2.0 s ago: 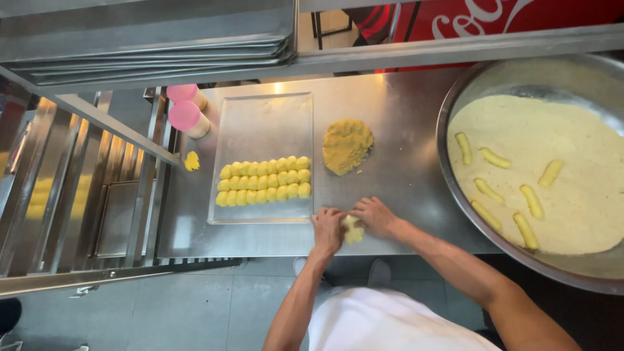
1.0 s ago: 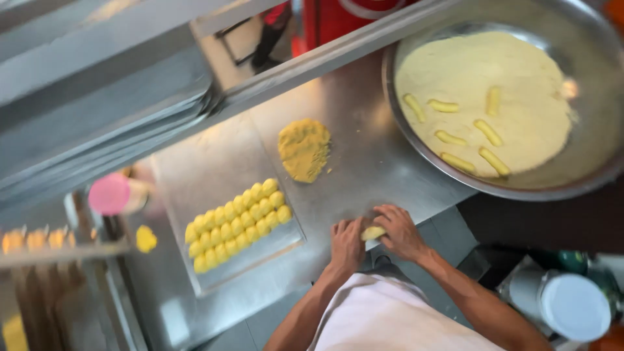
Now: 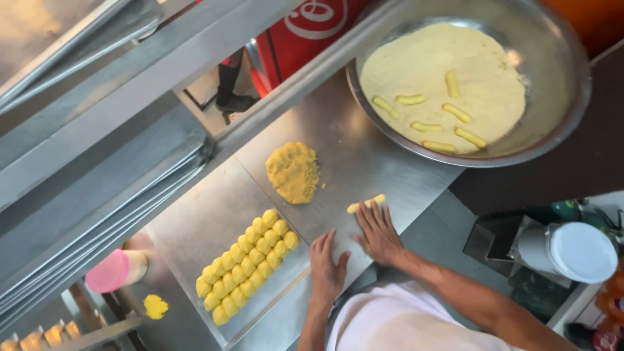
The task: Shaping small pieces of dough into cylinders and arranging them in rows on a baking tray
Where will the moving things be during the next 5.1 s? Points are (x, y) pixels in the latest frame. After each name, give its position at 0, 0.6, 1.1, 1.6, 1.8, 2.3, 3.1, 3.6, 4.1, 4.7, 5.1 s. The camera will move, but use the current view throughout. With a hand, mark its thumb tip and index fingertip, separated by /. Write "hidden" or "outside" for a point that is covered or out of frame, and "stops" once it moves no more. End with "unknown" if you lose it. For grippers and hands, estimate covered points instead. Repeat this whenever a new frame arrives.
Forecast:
yellow dough piece: (367, 204) (412, 172) (490, 97) stops
yellow dough piece: (220, 316) (220, 316) (220, 316) (227, 305) (223, 310) (339, 229) (338, 225) (351, 233) stops
left hand: (349, 250)/(334, 231) (447, 154)/(442, 130) (306, 258)/(289, 252) (222, 305)/(201, 307) (221, 311)/(200, 313) (340, 230)/(332, 230) (349, 237)/(345, 232) (383, 270)/(372, 252) (354, 276)/(345, 256) (339, 273)/(330, 254) (363, 272)/(354, 259)
right hand: (353, 237)/(357, 210) (440, 163)/(433, 151) (507, 107)/(524, 99) (422, 162)/(427, 155) (380, 187)/(381, 173) (344, 228)/(342, 219) (351, 230)/(346, 228) (388, 264)/(373, 250) (320, 200)/(311, 191) (316, 189)/(311, 178) (316, 185)/(319, 186)

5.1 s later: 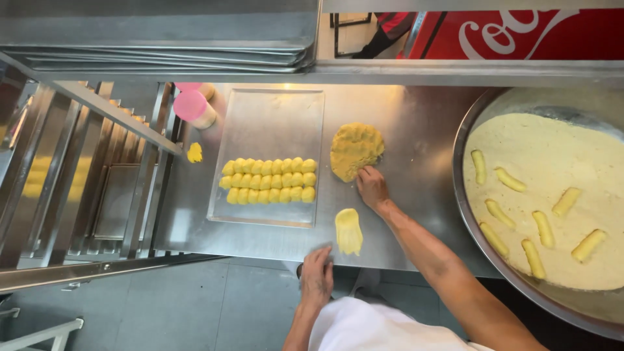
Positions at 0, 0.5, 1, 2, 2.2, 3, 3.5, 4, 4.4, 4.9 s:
yellow dough piece: (348, 231) (346, 233) (349, 227) (345, 237) (345, 237) (350, 239) (351, 239) (351, 246) (353, 267) (391, 248)
left hand: (329, 262)/(330, 248) (331, 223)/(334, 208) (343, 237)/(348, 218) (311, 202)/(314, 194) (326, 214)/(325, 205) (342, 221)/(346, 213) (350, 231)/(345, 222) (348, 256)/(346, 238) (351, 279)/(351, 255) (357, 236)/(364, 210)
right hand: (357, 175)/(359, 178) (342, 224)/(345, 218) (352, 223)/(351, 222) (323, 195)/(323, 190) (322, 187)/(324, 188) (349, 222)/(347, 211) (350, 235)/(352, 225) (354, 254)/(353, 239) (360, 277)/(357, 259) (370, 261)/(384, 244)

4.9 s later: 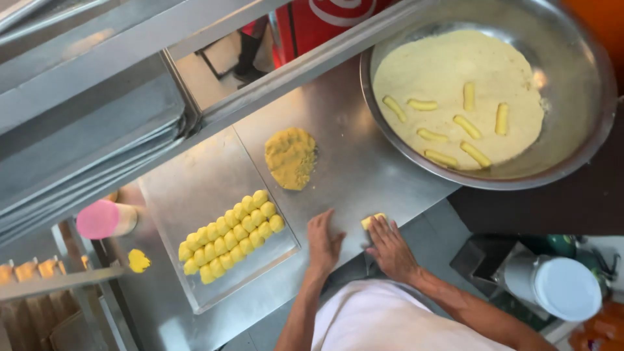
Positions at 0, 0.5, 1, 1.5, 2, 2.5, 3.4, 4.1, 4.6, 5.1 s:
yellow dough piece: (373, 221) (369, 168) (370, 211) (432, 78) (438, 63) stops
yellow dough piece: (191, 266) (191, 266) (191, 266) (191, 266) (191, 266) (194, 265) (324, 221) (318, 218) (329, 229) (328, 231)
left hand: (342, 235)/(332, 210) (286, 259)/(272, 244) (359, 219)/(363, 210) (414, 166)/(403, 144) (284, 293)/(269, 291) (178, 273)/(178, 262) (319, 219)/(311, 222) (324, 232)/(323, 227) (351, 270)/(344, 253) (309, 281)/(309, 271)
right hand: (366, 249)/(367, 226) (325, 156)/(333, 133) (380, 228)/(387, 209) (460, 80)/(472, 48) (315, 212)/(311, 212) (306, 219)/(304, 213) (303, 198)/(305, 186) (325, 229)/(321, 225) (355, 265)/(345, 251) (285, 199)/(282, 195)

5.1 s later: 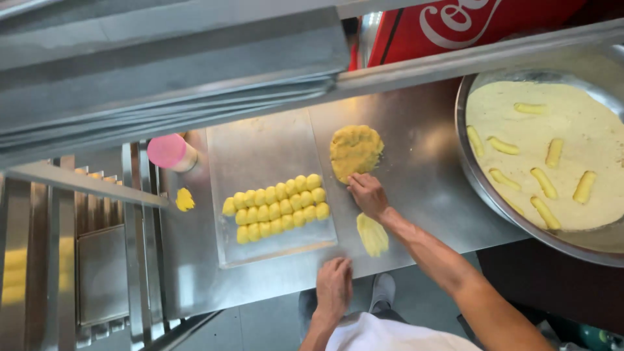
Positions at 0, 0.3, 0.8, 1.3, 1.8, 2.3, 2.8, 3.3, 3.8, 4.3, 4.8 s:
yellow dough piece: (372, 234) (372, 234) (372, 234) (373, 230) (373, 222) (380, 229) (370, 229) (384, 235) (382, 234) (383, 237) (383, 243)
left hand: (348, 270)/(351, 261) (326, 252)/(330, 242) (378, 278)/(376, 267) (365, 227)/(361, 212) (378, 241)/(375, 223) (376, 229)/(372, 221) (326, 216)/(332, 206) (367, 217)/(360, 204) (372, 231)/(372, 220) (371, 227)/(375, 218) (380, 248)/(378, 237)
right hand: (349, 185)/(348, 180) (350, 183)/(356, 166) (363, 181)/(366, 182) (377, 224)/(373, 206) (383, 233)/(374, 221) (380, 225)/(377, 223) (336, 193)/(341, 190) (375, 216)/(373, 202) (379, 229)/(374, 217) (381, 227)/(378, 218) (391, 243)/(388, 234)

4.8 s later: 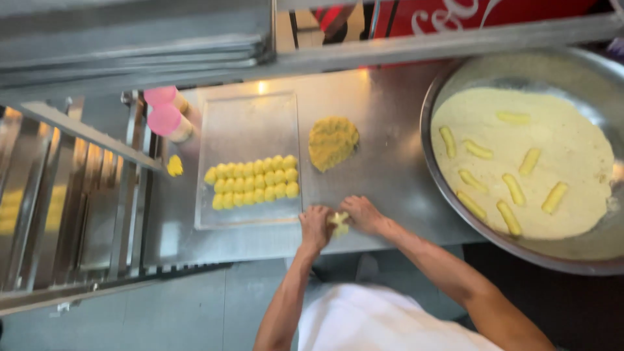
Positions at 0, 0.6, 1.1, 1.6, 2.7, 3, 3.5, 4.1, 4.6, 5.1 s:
yellow dough piece: (339, 222) (342, 238) (361, 212) (361, 191) (471, 104) stops
yellow dough piece: (211, 175) (211, 175) (211, 175) (211, 175) (211, 175) (210, 165) (337, 195) (336, 203) (341, 193) (343, 201)
left hand: (334, 227)/(333, 215) (334, 248)/(336, 223) (312, 196)/(316, 179) (303, 204)/(305, 187) (208, 167)/(204, 159) (204, 161)/(205, 156) (335, 190)/(334, 187) (332, 209)/(326, 196) (343, 211)/(344, 206) (349, 245)/(349, 226)
right hand: (344, 222)/(342, 213) (346, 249)/(341, 226) (333, 221)/(350, 201) (335, 188)/(348, 170) (460, 124)/(467, 115) (361, 155)/(365, 146) (339, 185)/(342, 191) (303, 168)/(306, 162) (347, 206)/(342, 204) (355, 233)/(351, 224)

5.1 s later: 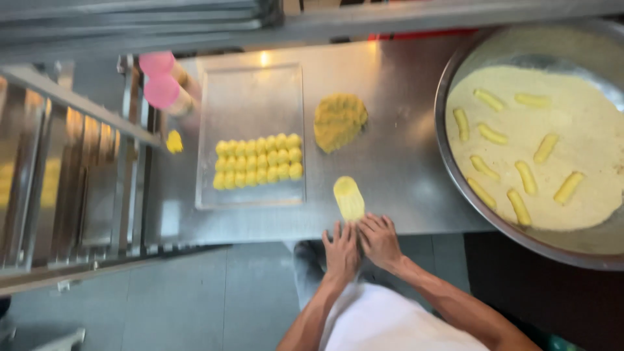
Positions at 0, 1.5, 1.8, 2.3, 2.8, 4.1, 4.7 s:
left hand: (354, 246)/(355, 227) (328, 210)/(324, 198) (341, 197)/(338, 179) (353, 209)/(350, 193) (348, 203)/(354, 191) (345, 199)/(346, 185) (342, 195)/(344, 185)
right hand: (360, 234)/(357, 225) (342, 179)/(342, 177) (347, 192)/(343, 173) (353, 201)/(355, 197) (349, 203)/(349, 192) (349, 196)/(345, 185) (348, 191)/(346, 182)

